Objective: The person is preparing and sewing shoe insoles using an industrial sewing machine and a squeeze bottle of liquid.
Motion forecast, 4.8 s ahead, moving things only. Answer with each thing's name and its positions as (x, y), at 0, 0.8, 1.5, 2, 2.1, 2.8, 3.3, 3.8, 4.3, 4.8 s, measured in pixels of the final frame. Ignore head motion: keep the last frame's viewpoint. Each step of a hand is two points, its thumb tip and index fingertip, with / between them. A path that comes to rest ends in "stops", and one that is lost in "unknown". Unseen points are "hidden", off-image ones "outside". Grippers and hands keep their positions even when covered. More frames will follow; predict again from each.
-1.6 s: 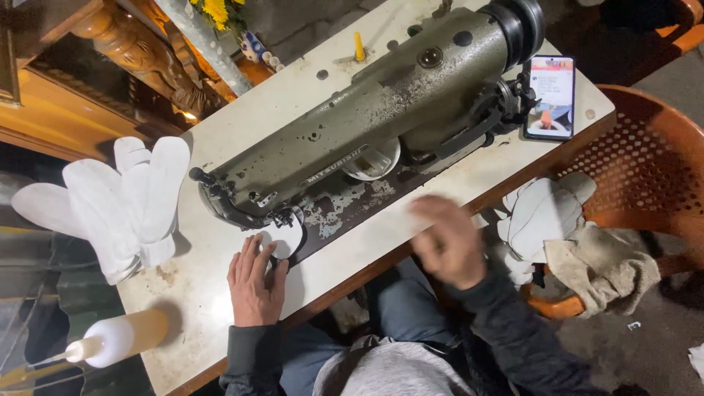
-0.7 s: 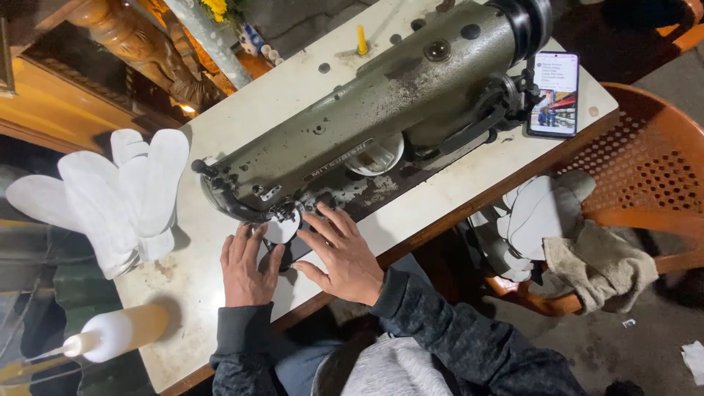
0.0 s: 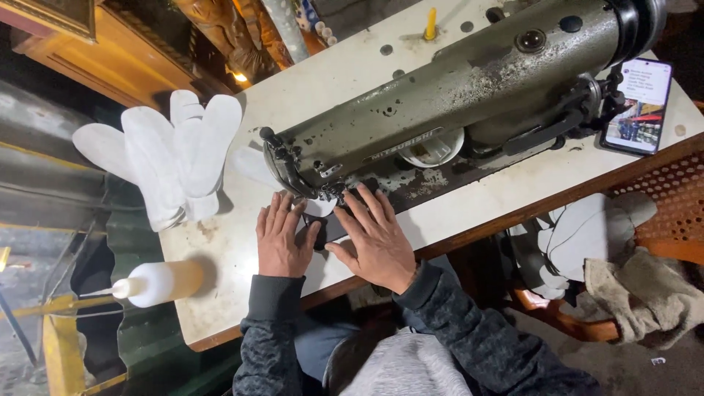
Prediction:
white shoe insole: (264, 171) (261, 225) (308, 225) (326, 241) (325, 241) (324, 237) (325, 229) (324, 225) stops
left hand: (321, 224)/(305, 205) (316, 230)/(307, 213) (326, 253)/(316, 226) (344, 283)/(331, 255) (344, 291)/(331, 262) (350, 300)/(331, 267) (348, 292)/(333, 264) (350, 283)/(335, 259) (348, 275)/(333, 254) (352, 266)/(333, 245)
right hand: (326, 248)/(336, 212) (331, 246)/(338, 207) (333, 243)/(338, 207) (340, 234)/(336, 210) (340, 233)/(337, 211) (350, 228)/(339, 215) stops

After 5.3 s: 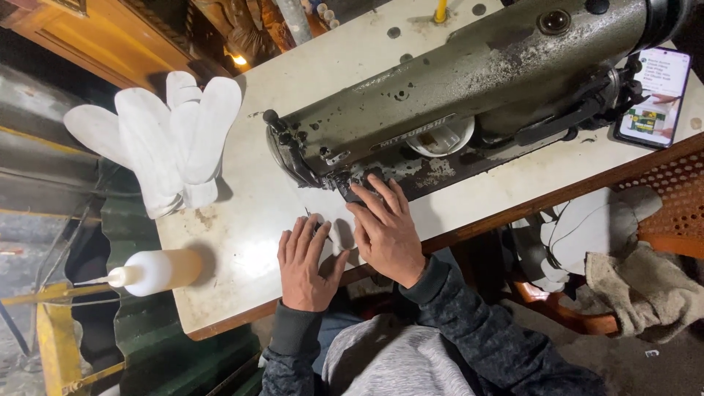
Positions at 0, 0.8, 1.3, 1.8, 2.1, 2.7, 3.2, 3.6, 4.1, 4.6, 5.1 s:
white shoe insole: (327, 207) (330, 206) (329, 205) (329, 204) (327, 202) (322, 198) (321, 197) (322, 196) (270, 171) (277, 193) (281, 222)
left hand: (350, 252)/(329, 225) (339, 241)/(323, 213) (334, 235)/(319, 206) (329, 228)/(316, 199) (324, 224)/(313, 193) (313, 215)/(309, 189) (315, 214)/(308, 187) (323, 216)/(308, 188) (328, 222)/(311, 197) (330, 228)/(309, 204) (337, 232)/(320, 211)
right hand: (358, 219)/(348, 207) (356, 219)/(351, 208) (356, 221)/(352, 211) (350, 223)/(348, 211) (348, 224)/(345, 209) (339, 230)/(339, 205) (338, 232)/(338, 204) (338, 231)/(339, 204) (339, 231)/(339, 206) (341, 227)/(341, 205) (344, 224)/(345, 202)

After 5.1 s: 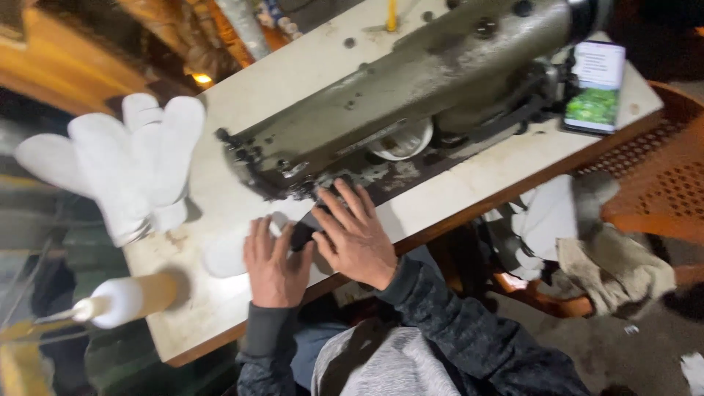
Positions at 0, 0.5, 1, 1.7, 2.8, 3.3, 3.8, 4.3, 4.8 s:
white shoe insole: (253, 238) (270, 243) (301, 245) (307, 242) (307, 238) (306, 233) (304, 230) (307, 228) (304, 223)
left hand: (311, 243)/(292, 223) (302, 263)/(280, 244) (328, 310)/(302, 279) (326, 306)/(316, 285) (328, 295)/(310, 272) (325, 290)/(311, 267) (322, 284)/(310, 263) (322, 277)/(304, 258) (317, 268)/(299, 249)
right hand: (314, 234)/(314, 212) (315, 235)/(312, 212) (320, 228)/(313, 210) stops

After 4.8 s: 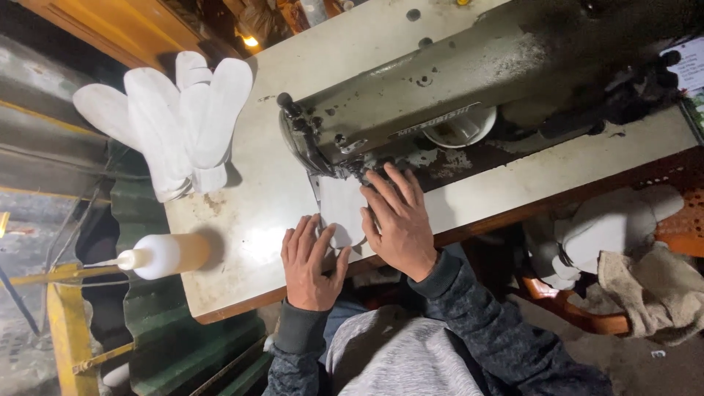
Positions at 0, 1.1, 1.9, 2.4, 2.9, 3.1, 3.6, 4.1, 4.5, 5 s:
white shoe insole: (342, 202) (342, 192) (341, 192) (335, 186) (312, 177) (313, 173) (318, 169) (320, 172) (321, 174) (313, 165)
white shoe insole: hidden (613, 226) (631, 241) (644, 282) (350, 272) (354, 274) (363, 258) (375, 262) (371, 262) (358, 263)
left hand: (349, 248)/(334, 227) (340, 239)/(330, 215) (344, 228)/(333, 209) (344, 222)/(328, 201) (347, 265)/(345, 231) (337, 259)/(340, 232) (326, 245)/(336, 221) (336, 244)/(340, 212) (331, 227)/(335, 204) (336, 226)/(331, 203)
right hand: (364, 209)/(361, 191) (559, 240)/(587, 244) (665, 261)/(664, 261) (679, 344)/(665, 320) (344, 326)/(334, 321) (367, 338)/(349, 290) (368, 267)/(356, 254) (376, 247)/(360, 238) (375, 254)/(357, 248) (368, 257)/(351, 246)

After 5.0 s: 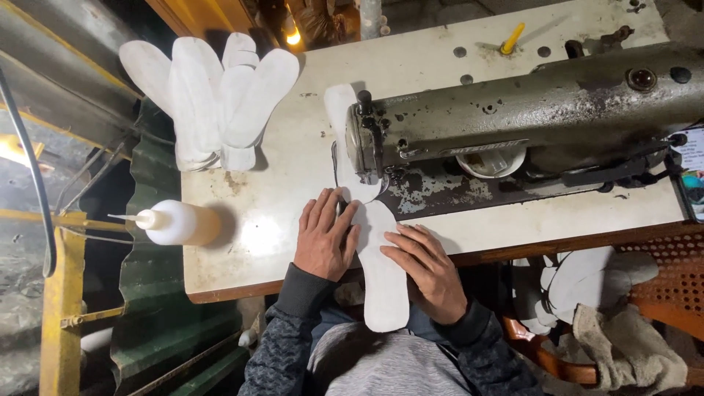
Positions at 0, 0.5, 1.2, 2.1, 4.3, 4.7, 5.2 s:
white shoe insole: (349, 165) (345, 160) (349, 152) (331, 116) (325, 132) (323, 127) (321, 140)
white shoe insole: (383, 265) (378, 261) (377, 261) (378, 259) (374, 255) (372, 243) (377, 244)
left hand: (358, 227)/(357, 204) (357, 226)/(356, 199) (361, 228)/(361, 200) (361, 227)/(359, 194) (366, 223)/(353, 193) (356, 210)/(352, 185) (335, 199)/(321, 192)
right hand: (393, 261)/(379, 247) (389, 258)/(373, 246) (399, 262)/(382, 249) outside (577, 243)/(611, 229) (397, 249)/(373, 237) (401, 247)/(377, 229)

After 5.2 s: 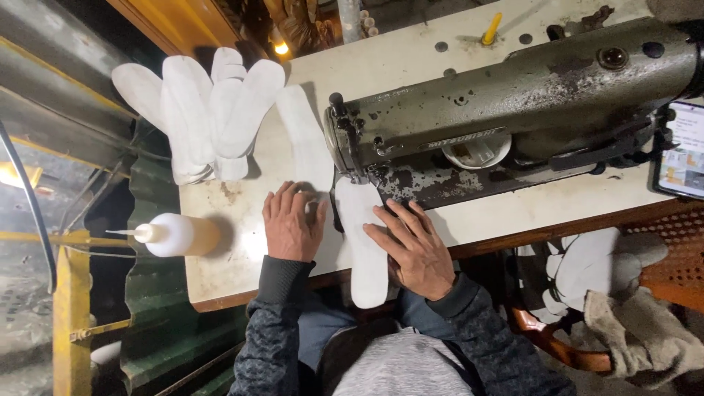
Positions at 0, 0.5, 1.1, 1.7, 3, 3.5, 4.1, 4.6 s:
white shoe insole: (308, 145) (311, 144) (307, 137) (211, 130) (226, 99) stops
white shoe insole: (366, 242) (364, 230) (361, 221) (368, 212) (373, 200) (370, 194) (355, 189) (314, 112)
left hand: (325, 202)/(312, 196) (312, 198)/(297, 178) (312, 184)/(300, 179) (229, 171)/(232, 168) (371, 239)/(361, 222) (363, 227)/(356, 210) (324, 185)/(332, 168) (341, 177)/(337, 150)
right hand: (391, 244)/(365, 227) (385, 254)/(370, 233) (379, 258)/(368, 234) (379, 259)/(377, 234) (395, 250)/(388, 232) (382, 253)/(382, 220) (361, 248)/(368, 210) (361, 245)/(366, 204)

